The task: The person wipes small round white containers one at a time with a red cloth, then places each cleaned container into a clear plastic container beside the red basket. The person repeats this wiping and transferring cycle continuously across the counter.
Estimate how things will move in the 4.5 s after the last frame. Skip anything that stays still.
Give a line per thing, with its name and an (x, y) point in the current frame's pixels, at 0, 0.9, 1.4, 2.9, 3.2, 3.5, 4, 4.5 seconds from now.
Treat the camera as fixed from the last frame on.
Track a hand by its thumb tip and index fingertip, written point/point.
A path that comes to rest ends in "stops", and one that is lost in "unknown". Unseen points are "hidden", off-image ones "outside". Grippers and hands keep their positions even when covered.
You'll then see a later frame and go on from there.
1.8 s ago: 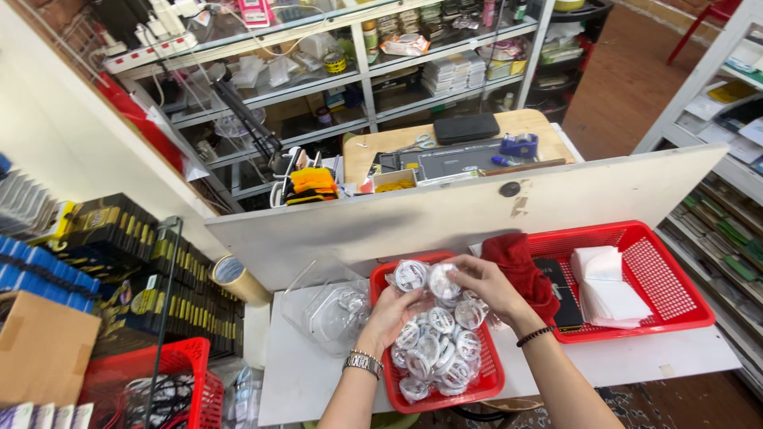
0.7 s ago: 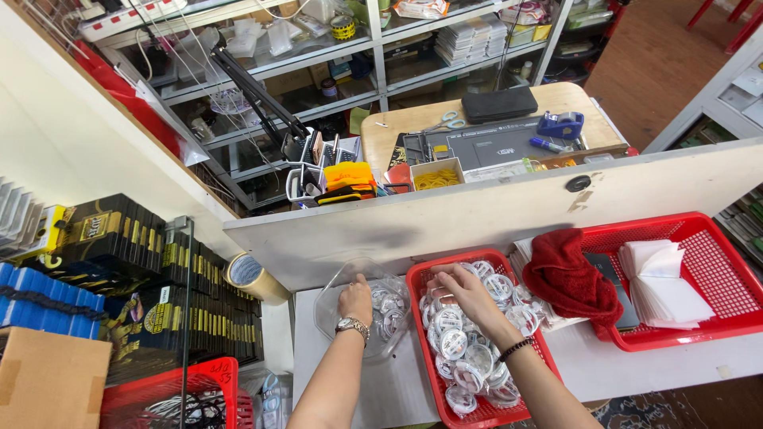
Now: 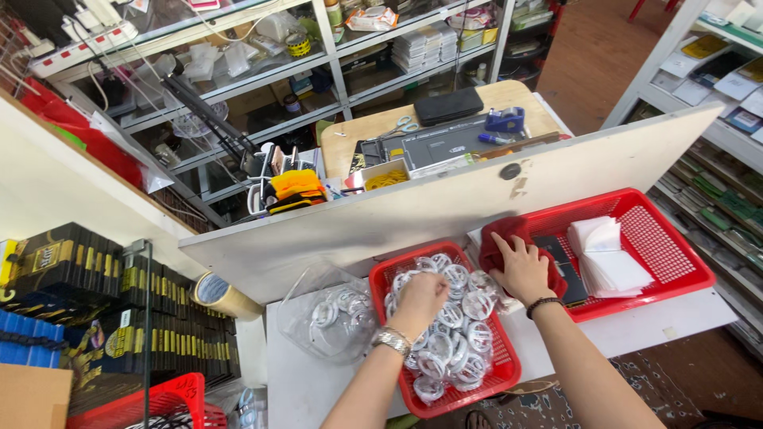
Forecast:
red cloth: (510, 244) (506, 264) (453, 254) (498, 251) (498, 251) (498, 251) (498, 251) (492, 240)
small round white containers: hidden (463, 269) (426, 266) (376, 264) (327, 285) (335, 314) (328, 307) (328, 306)
left hand: (444, 286)/(443, 286) (460, 267)/(457, 261) (429, 261)/(430, 250) (375, 266)/(369, 252) (330, 283)/(316, 261) (327, 299)/(322, 285) (346, 329)/(351, 325) (391, 255)/(387, 257)
right hand: (491, 270)/(495, 229) (487, 256)/(491, 240) (448, 259)/(453, 238) (395, 254)/(395, 245) (338, 284)/(335, 268) (341, 308)/(331, 304) (339, 304)/(329, 288) (472, 251)/(486, 208)

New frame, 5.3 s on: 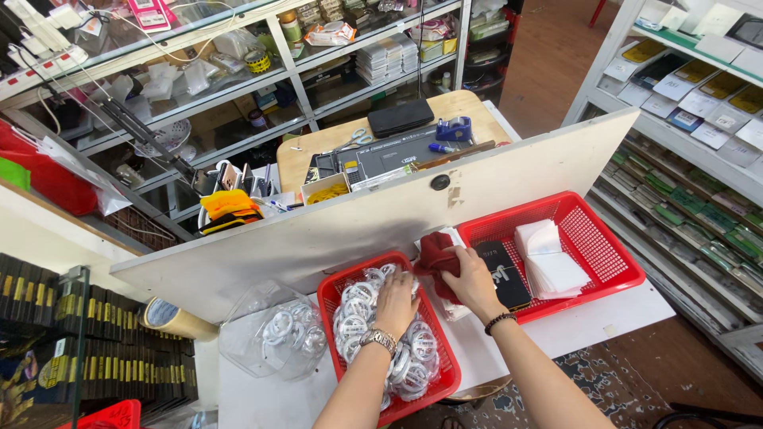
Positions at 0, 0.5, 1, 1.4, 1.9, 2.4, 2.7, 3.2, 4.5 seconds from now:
red cloth: (439, 260) (398, 264) (382, 268) (388, 273) (417, 264) (443, 246) (456, 258) (456, 258) (461, 253)
small round white containers: (397, 280) (375, 280) (378, 289) (380, 297) (399, 297) (387, 291) (363, 285) (291, 290) (290, 311)
left hand: (410, 291)/(406, 269) (396, 270)/(398, 262) (393, 300)/(385, 265) (401, 313)/(400, 281) (400, 312)/(391, 267) (392, 305)/(384, 275) (372, 292)/(361, 272) (275, 296)/(259, 278) (376, 325)/(358, 303)
right hand: (443, 273)/(445, 251) (408, 273)/(415, 249) (392, 273)/(399, 254) (393, 268)/(401, 250) (411, 261)/(406, 252) (437, 262)/(457, 230) (390, 291)/(388, 272) (303, 296)/(300, 284) (409, 247)/(421, 227)

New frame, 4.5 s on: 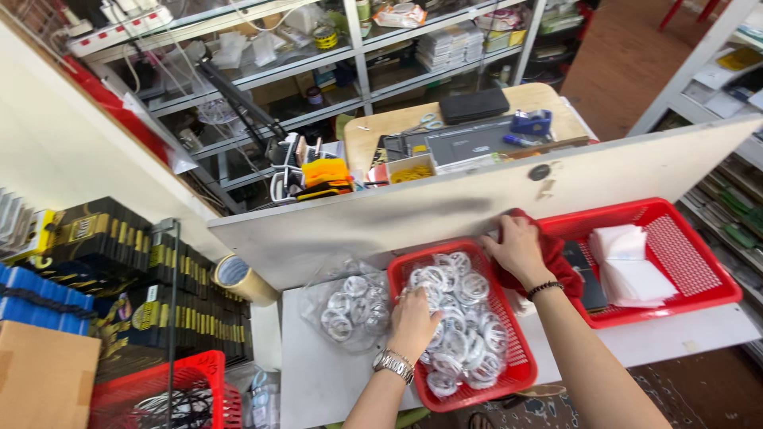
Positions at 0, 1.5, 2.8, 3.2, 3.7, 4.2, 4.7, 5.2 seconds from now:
red cloth: (536, 250) (474, 250) (527, 253) (527, 253) (527, 253) (527, 253) (527, 253) (505, 255)
small round white containers: (423, 294) (450, 281) (430, 267) (387, 274) (343, 280) (357, 291) stops
left hand: (441, 313)/(424, 289) (452, 269)/(459, 263) (404, 265)/(410, 261) (385, 278)/(374, 259) (339, 304)/(331, 277) (325, 299)/(321, 288) (397, 267)/(398, 261) (432, 284)/(422, 255)
right hand: (481, 239)/(495, 219) (478, 276)/(487, 245) (467, 262)/(459, 249) (397, 277)/(386, 260) (343, 270)/(343, 266) (346, 321)/(346, 316) (422, 243)/(424, 236) (507, 273)/(508, 246)

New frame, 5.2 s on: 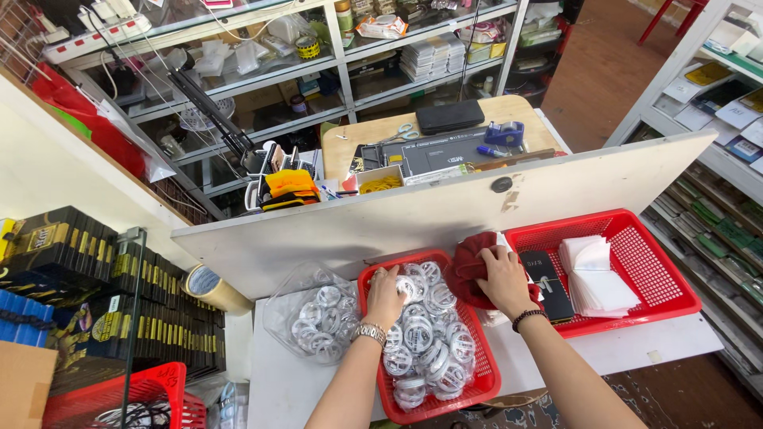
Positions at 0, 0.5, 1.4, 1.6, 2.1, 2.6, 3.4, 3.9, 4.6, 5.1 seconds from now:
red cloth: (476, 265) (424, 275) (450, 270) (468, 262) (433, 276) (473, 277) (503, 269) (503, 269) (503, 269) (492, 261)
small round white containers: (405, 288) (411, 285) (422, 277) (440, 286) (413, 290) (418, 298) (410, 287) (327, 285) (334, 298) (328, 295)
left hand: (405, 294)/(396, 264) (428, 285)/(427, 272) (436, 285)/(433, 266) (444, 297)/(439, 276) (415, 277)/(437, 283) (413, 289)/(421, 273) (407, 290)/(405, 270) (298, 274)/(298, 271) (332, 333)/(334, 321) (428, 282)/(432, 277)
right hand: (478, 282)/(479, 256) (430, 274)/(442, 250) (455, 264)/(471, 251) (460, 261)/(467, 250) (437, 296)/(445, 267) (477, 274)/(475, 263) (425, 277)/(421, 257) (335, 285)/(334, 266) (338, 319)/(336, 311) (470, 261)/(493, 218)

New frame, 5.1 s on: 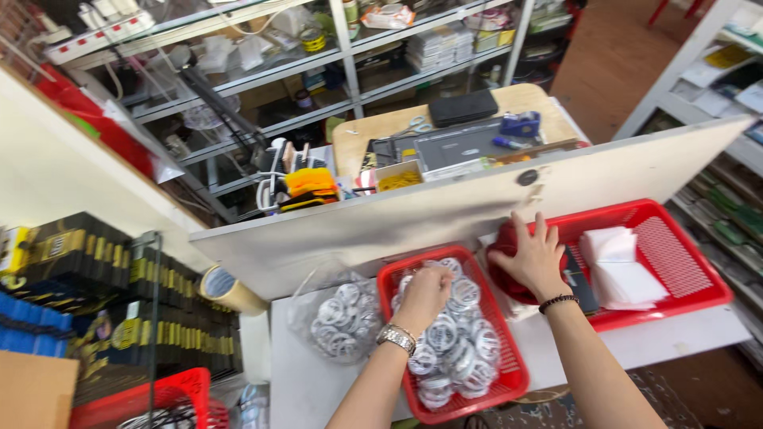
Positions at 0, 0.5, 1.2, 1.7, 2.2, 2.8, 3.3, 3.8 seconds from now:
red cloth: (515, 256) (505, 259) (485, 254) (494, 270) (466, 276) (514, 252) (527, 268) (527, 268)
small round white containers: hidden (433, 277) (444, 297) (430, 279) (432, 276) (448, 277) (414, 281) (332, 298)
left hand: (450, 280)/(453, 274) (450, 302)/(443, 288) (455, 289)/(453, 270) (414, 262)/(426, 251) (447, 276)/(447, 257) (442, 274)/(441, 260) (405, 277)/(408, 271) (325, 291)/(323, 278)
right hand: (492, 256)/(515, 212) (501, 278)/(506, 248) (479, 244)/(484, 234) (481, 260)/(482, 240) (468, 273)/(479, 247) (500, 261)/(523, 228) (427, 278)/(416, 261) (336, 302)/(328, 276)

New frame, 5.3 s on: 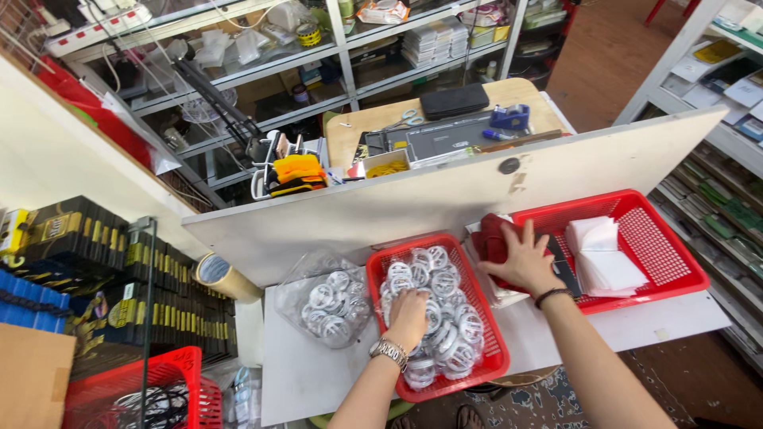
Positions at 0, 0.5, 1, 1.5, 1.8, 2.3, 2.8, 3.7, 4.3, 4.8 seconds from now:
red cloth: (498, 247) (448, 255) (468, 251) (444, 246) (474, 262) (425, 274) (461, 249) (503, 247) stops
small round white containers: (417, 303) (432, 272) (440, 255) (434, 268) (437, 263) (398, 289) (445, 278) (362, 260) (339, 280) (343, 284)
left hand: (430, 322)/(428, 298) (444, 276)/(438, 255) (449, 265)/(439, 244) (465, 281)/(463, 260) (448, 281)/(435, 251) (405, 255)/(434, 251) (432, 263)/(447, 259) (347, 256)/(359, 248) (328, 283)/(327, 281) (347, 307)/(350, 293)
right hand: (484, 273)/(503, 229) (442, 254)/(450, 231) (456, 242)/(463, 233) (448, 251)/(450, 231) (466, 244)/(461, 223) (447, 301)/(434, 261) (460, 252)/(466, 229) (372, 271)/(367, 253) (343, 271)/(346, 259) (346, 297)/(354, 293)

